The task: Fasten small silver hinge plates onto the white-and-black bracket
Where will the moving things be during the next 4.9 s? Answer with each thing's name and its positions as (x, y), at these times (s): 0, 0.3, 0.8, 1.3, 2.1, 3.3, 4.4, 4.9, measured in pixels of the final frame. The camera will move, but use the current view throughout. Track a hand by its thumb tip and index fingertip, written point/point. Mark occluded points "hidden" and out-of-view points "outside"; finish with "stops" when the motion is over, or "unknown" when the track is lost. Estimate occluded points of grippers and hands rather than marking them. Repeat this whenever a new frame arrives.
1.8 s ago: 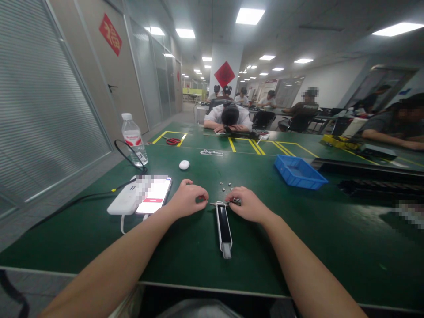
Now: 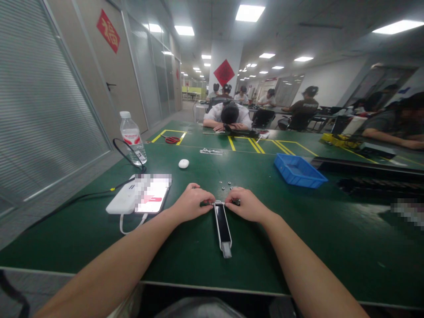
left hand: (211, 207)/(214, 205) (211, 208)/(214, 203) (210, 208)/(214, 197) (209, 209)/(213, 197) (208, 204)/(214, 199) (209, 208)/(217, 189) stops
right hand: (228, 204)/(227, 207) (227, 204)/(227, 208) (230, 204)/(225, 200) (235, 195)/(237, 190) (253, 191)/(250, 190) (243, 190)/(238, 187) (240, 193)/(237, 190) (242, 197)/(238, 191)

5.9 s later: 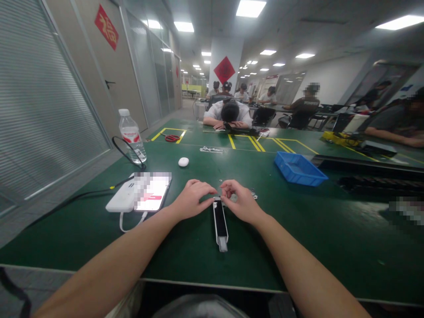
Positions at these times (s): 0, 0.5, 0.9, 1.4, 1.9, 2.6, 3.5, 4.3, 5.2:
left hand: (213, 199)/(216, 196) (215, 201)/(215, 201) (204, 193)/(206, 193) (203, 198)/(205, 199) (202, 198)/(210, 191) (203, 201)/(212, 196) stops

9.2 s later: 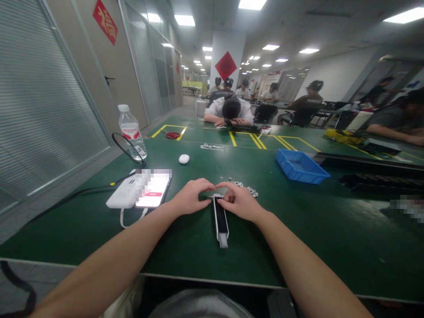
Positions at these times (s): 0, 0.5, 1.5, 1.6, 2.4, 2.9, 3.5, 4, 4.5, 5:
small silver screw: hidden hidden hidden hidden hidden (226, 183) (219, 190) hidden hidden hidden
left hand: (210, 201)/(216, 192) (209, 199)/(215, 191) (210, 202)/(217, 194) (210, 202)/(217, 194) (210, 202)/(217, 195) (213, 199)/(216, 193) (215, 194)/(214, 193) stops
right hand: (221, 202)/(216, 190) (228, 188)/(225, 182) (219, 187)/(221, 174) (220, 186)/(221, 174) (236, 187)/(231, 181) (226, 183)/(231, 176) (220, 190)/(225, 179) (219, 192)/(223, 181) (217, 194)/(221, 183) (218, 193)/(218, 189)

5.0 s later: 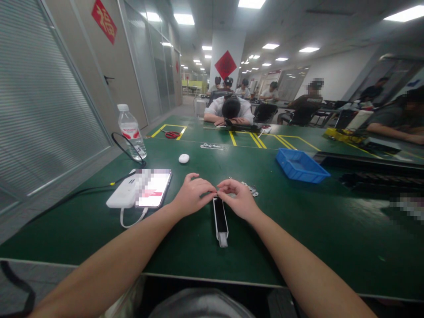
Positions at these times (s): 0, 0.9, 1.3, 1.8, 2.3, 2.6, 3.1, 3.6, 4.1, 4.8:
right hand: (218, 193)/(218, 188) (232, 190)/(230, 193) (232, 197)/(231, 199) (231, 197)/(229, 199) (230, 197)/(229, 199) (230, 197)/(229, 199) (228, 202)/(225, 199) (229, 197)/(222, 195) (230, 196)/(227, 197) (229, 196)/(225, 195)

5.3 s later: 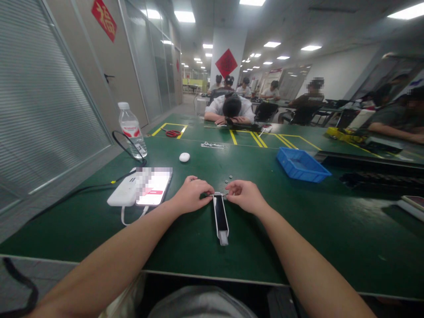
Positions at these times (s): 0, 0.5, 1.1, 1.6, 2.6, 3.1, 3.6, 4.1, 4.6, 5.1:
silver hinge plate: (256, 191) (256, 191) (256, 191) (256, 191) (256, 191) (256, 191) (254, 189) (252, 188) (252, 176) (241, 180)
left hand: (211, 198)/(213, 196) (210, 198)/(213, 196) (211, 198)/(213, 196) (211, 198)/(213, 196) (211, 198)/(213, 196) (211, 199)/(214, 196) (211, 199)/(214, 195) (209, 200)/(214, 196) (215, 197)/(216, 193) (223, 204)/(218, 194)
right hand: (228, 197)/(226, 192) (229, 197)/(225, 192) (229, 197)/(225, 191) (227, 197)/(226, 191) (223, 198)/(219, 188) (224, 200)/(219, 190) (246, 186)/(240, 179) (256, 186)/(255, 188) (251, 170)/(253, 171) (242, 179)/(245, 170)

